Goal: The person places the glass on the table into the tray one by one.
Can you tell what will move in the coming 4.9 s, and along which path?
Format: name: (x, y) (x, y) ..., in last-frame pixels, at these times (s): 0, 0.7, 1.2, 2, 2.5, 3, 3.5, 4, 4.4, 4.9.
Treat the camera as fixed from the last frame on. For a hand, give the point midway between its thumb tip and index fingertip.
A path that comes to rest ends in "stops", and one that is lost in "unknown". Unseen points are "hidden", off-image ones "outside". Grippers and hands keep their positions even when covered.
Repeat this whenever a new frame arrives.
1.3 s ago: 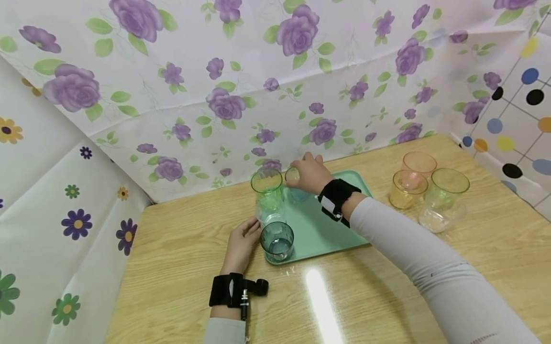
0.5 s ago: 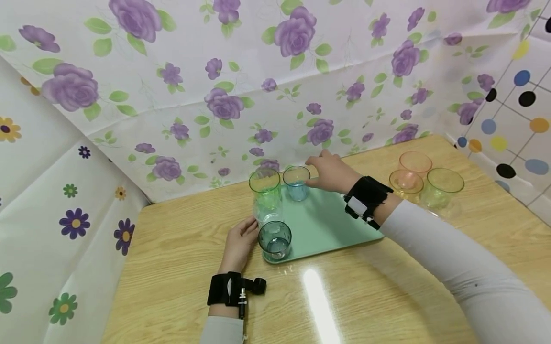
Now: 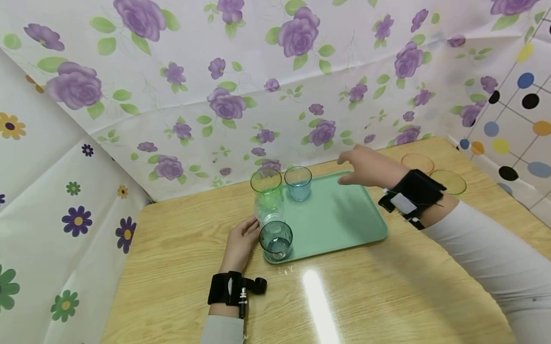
yellow glass: (405, 190) (405, 190) (405, 190) (404, 190) (402, 191) (400, 191) (398, 191) (395, 189) (384, 185) (368, 188)
right hand: (333, 174) (377, 175) (384, 180) (388, 182) (383, 184) (379, 185) (376, 186) (375, 186) (365, 183) (349, 185)

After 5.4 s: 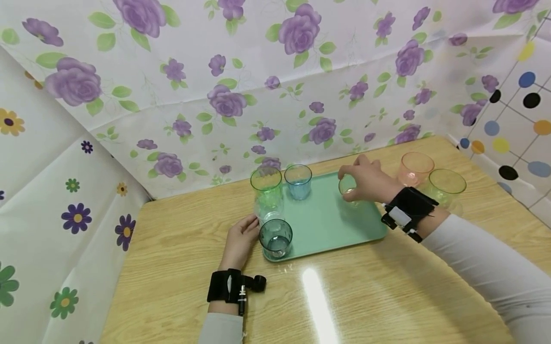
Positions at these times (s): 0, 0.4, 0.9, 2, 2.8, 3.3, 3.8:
yellow glass: (353, 190) (337, 193) (321, 198) (304, 205) stops
right hand: (337, 189) (321, 192) (305, 197) (288, 201) stops

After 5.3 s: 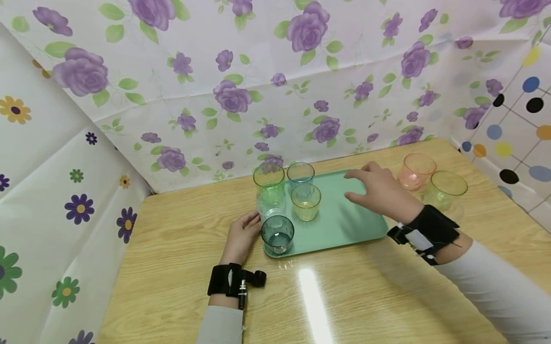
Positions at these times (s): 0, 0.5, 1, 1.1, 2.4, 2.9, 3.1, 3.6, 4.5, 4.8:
clear glass: (434, 216) (434, 216) (434, 216) (434, 216) (436, 214) (436, 213) (437, 214) (435, 214) (409, 210) (393, 213)
right hand: (340, 186) (374, 192) (409, 196) (414, 200) (421, 203) (418, 206) (417, 206) (414, 207) (390, 205) (374, 207)

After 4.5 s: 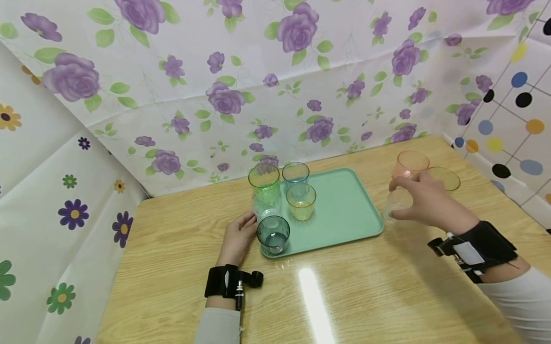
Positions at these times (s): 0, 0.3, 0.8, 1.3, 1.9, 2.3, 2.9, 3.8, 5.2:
clear glass: (400, 206) (385, 209) (357, 212) (336, 218) (320, 222) (314, 225) stops
right hand: (384, 202) (368, 205) (342, 207) (321, 214) (305, 220) (299, 223) (295, 224) (294, 223) (304, 214)

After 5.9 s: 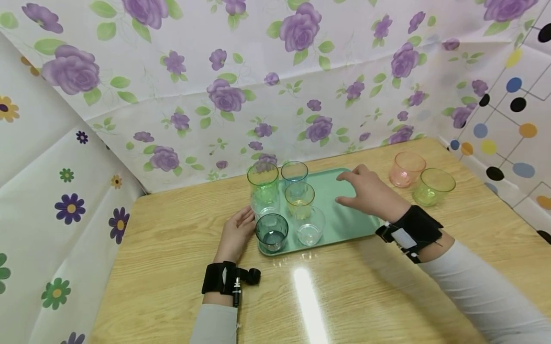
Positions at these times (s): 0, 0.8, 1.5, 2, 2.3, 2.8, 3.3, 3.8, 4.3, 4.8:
pink glass: (406, 170) (406, 170) (406, 170) (404, 169) (404, 169) (402, 169) (399, 169) (393, 169) (382, 165) (368, 164)
right hand: (332, 190) (373, 170) (390, 163) (395, 162) (393, 163) (391, 165) (384, 167) (378, 167) (367, 162) (354, 161)

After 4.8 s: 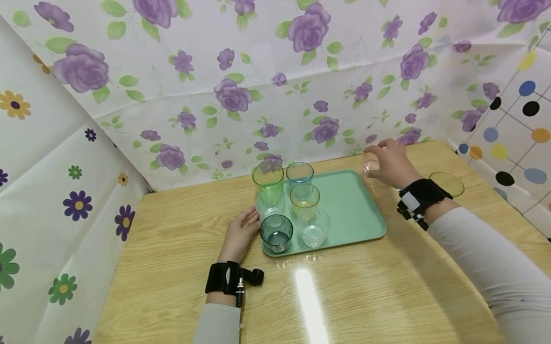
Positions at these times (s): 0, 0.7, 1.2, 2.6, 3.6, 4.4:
pink glass: (375, 166) (353, 167) (341, 171) (330, 175) stops
right hand: (360, 163) (340, 163) (329, 169) (319, 173) stops

